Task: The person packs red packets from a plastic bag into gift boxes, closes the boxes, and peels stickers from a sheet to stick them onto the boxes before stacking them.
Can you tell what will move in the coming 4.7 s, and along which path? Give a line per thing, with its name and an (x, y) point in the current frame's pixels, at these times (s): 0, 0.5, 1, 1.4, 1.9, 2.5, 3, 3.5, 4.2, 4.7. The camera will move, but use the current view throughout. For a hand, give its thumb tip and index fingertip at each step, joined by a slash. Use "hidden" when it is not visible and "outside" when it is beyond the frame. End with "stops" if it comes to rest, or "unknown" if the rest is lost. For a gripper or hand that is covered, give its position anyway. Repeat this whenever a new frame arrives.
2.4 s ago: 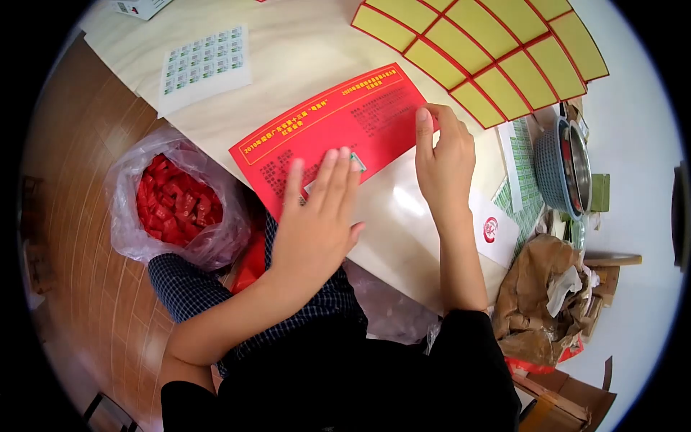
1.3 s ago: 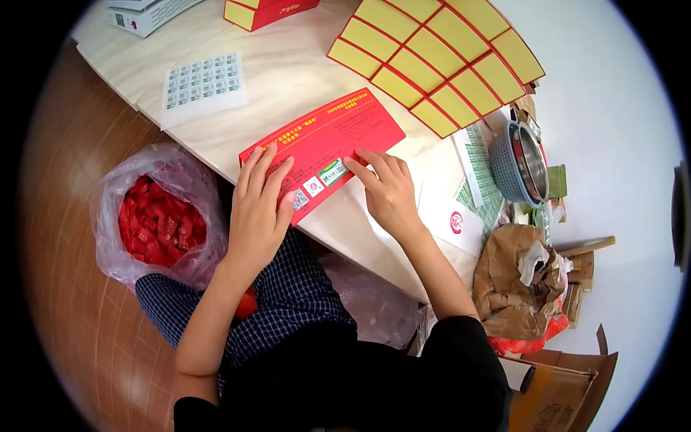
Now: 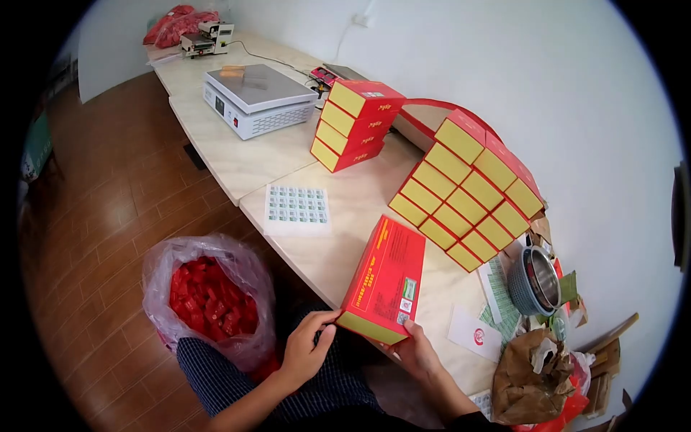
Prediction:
red and yellow gift box: (385, 279) (379, 84) (366, 83) (365, 79) (364, 80) (387, 76) (412, 79) (424, 82) (391, 87) (391, 87)
stack of red and yellow gift boxes: (354, 125) (354, 125) (354, 125) (354, 125) (354, 125) (359, 118) (372, 127) (376, 129) (363, 136) (363, 136)
left hand: (333, 327)/(335, 313) (226, 385)/(220, 373) (226, 385)/(224, 375) (226, 384)/(224, 373) (226, 386)/(224, 376) (223, 375)/(222, 368) (223, 371)/(222, 365) (223, 368)/(223, 364) (222, 360)/(222, 356) (221, 378)/(221, 375)
right hand: (409, 315)/(389, 321) (398, 89)/(379, 99) (365, 88)/(394, 91) (363, 84)/(390, 88) (350, 113)/(362, 105) (313, 141)/(318, 139) (322, 145)/(327, 145) (327, 145)/(332, 146) (406, 120)/(411, 98) (433, 137)/(449, 117)

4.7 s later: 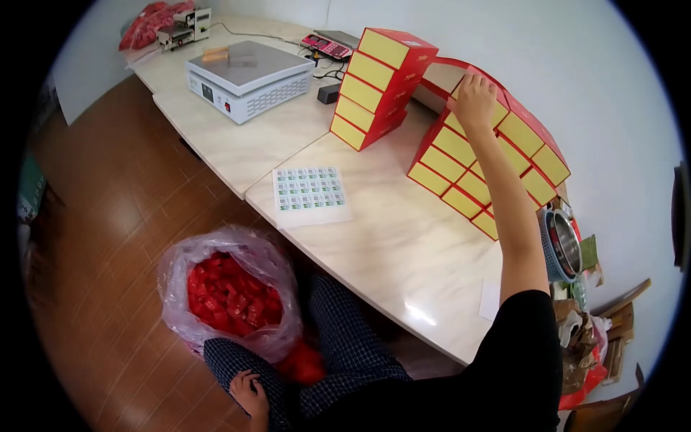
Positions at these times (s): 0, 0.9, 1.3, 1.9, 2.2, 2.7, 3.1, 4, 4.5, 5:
red and yellow gift box: (477, 103) (440, 259) (438, 256) (443, 256) (442, 256) (466, 286) (443, 261) (346, 317) stops
left hand: (255, 383)/(255, 379) (258, 378)/(260, 373) (333, 275)/(333, 262) (394, 202)/(386, 193) (365, 247)/(353, 246) (370, 266)/(363, 238) (385, 209)/(374, 213) outside outside outside
right hand: (453, 101)/(471, 78) (425, 316)/(433, 301) (421, 310)/(447, 281) (432, 317)/(461, 293) (459, 296)/(471, 282) (524, 271)/(515, 252) (440, 280)/(448, 262) (343, 332)/(334, 333) (286, 338)/(280, 334) (305, 338)/(302, 335)

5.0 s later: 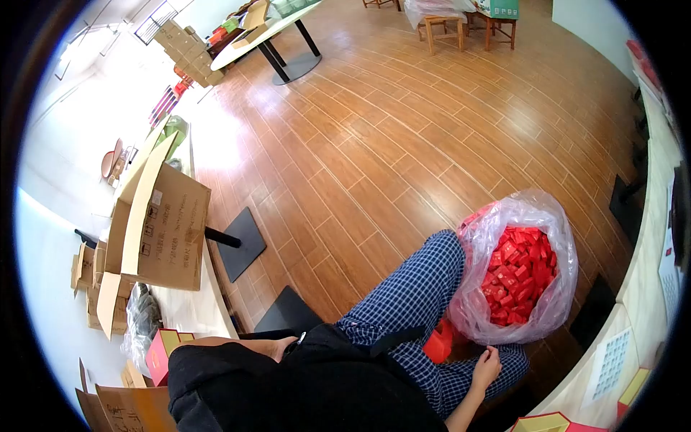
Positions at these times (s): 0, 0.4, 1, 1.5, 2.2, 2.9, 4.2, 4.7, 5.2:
bunch of red packets: hidden hidden hidden hidden hidden hidden hidden (531, 286) (500, 320)
left hand: (306, 348)/(307, 349) (305, 352)/(306, 352) (305, 361)/(314, 362) (307, 338)/(313, 357) (402, 277)/(401, 265) (535, 245)/(537, 245) (539, 240)/(540, 244) (528, 227)/(531, 232) (518, 254)/(521, 258)
right hand: (487, 352)/(490, 349) (486, 349)/(489, 347) (481, 332)/(484, 329) (483, 337)/(486, 335) (495, 337)/(502, 331) (540, 267)/(544, 268) (538, 239)/(546, 231) (537, 282)/(539, 281) (508, 317)/(516, 304)

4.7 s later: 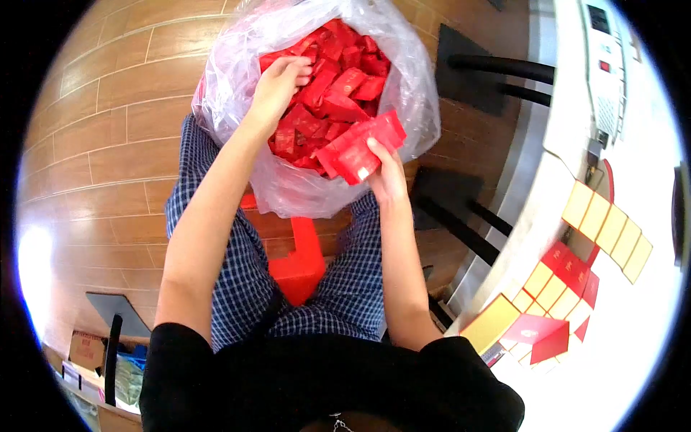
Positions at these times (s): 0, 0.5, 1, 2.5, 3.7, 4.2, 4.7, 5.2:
bunch of red packets: (361, 146) (355, 311) (380, 355) (364, 378) (345, 353) (341, 348) (340, 341) (334, 349)
left hand: (299, 64)/(310, 63) (309, 230)/(318, 202) (323, 330)/(347, 319) (357, 396)/(382, 343) (347, 344)/(335, 305) (344, 331)/(325, 286) (356, 344)/(339, 300) (342, 349)/(331, 309)
right hand: (370, 140)/(370, 125) (367, 322)/(363, 264) (399, 382)/(421, 354) (366, 388)/(367, 363) (360, 364)/(385, 350) (366, 353)/(355, 344) (370, 332)/(364, 314) (348, 350)/(356, 338)

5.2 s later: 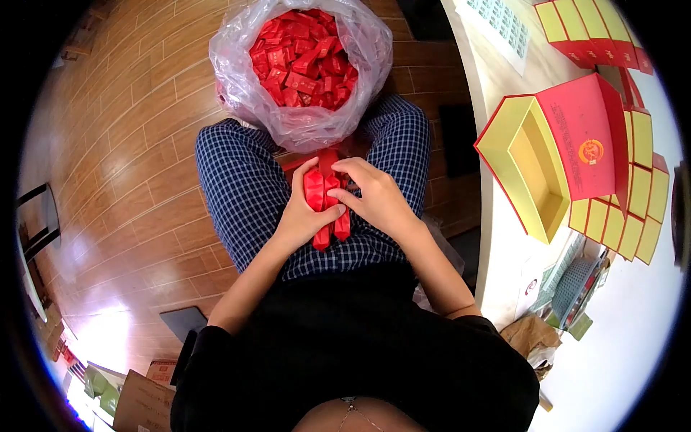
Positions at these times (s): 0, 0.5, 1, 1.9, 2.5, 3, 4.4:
bunch of red packets: (326, 202) (321, 209) (341, 215) (541, 165) (532, 159) (522, 148) hidden
left hand: (341, 209)/(317, 161) (338, 213)/(310, 164) (346, 208)/(338, 166) (564, 138)/(544, 118) (549, 129)/(549, 119) (517, 149)/(518, 106) (258, 34)/(262, 28)
right hand: (336, 192)/(337, 169) (348, 177)/(344, 163) (357, 197)/(356, 163) (565, 143)/(550, 134) (548, 136)/(552, 139) (546, 148)/(538, 152) (280, 36)/(284, 44)

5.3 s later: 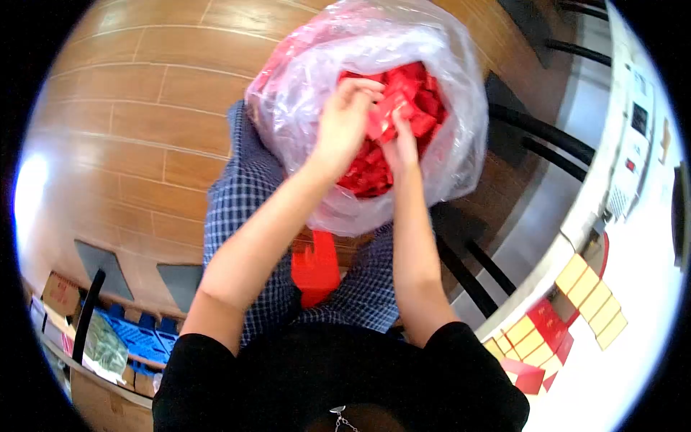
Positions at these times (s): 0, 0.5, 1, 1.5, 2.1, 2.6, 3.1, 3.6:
bunch of red packets: (387, 114) (388, 259) (369, 324) (380, 367) (384, 363) (359, 329) (340, 308) (355, 325)
left hand: (369, 93)/(382, 89) (409, 244)/(414, 202) (382, 338)/(380, 294) (382, 379)/(379, 341) (375, 359)/(386, 327) (373, 341)/(361, 291) (370, 316)/(341, 271) (377, 327)/(356, 274)
right hand: (399, 111)/(393, 102) (399, 273)/(384, 238) (374, 339)/(380, 301) (385, 376)/(396, 356) (398, 387)/(398, 364) (370, 332)/(352, 331) (363, 346)/(375, 336) (332, 356)/(344, 353)

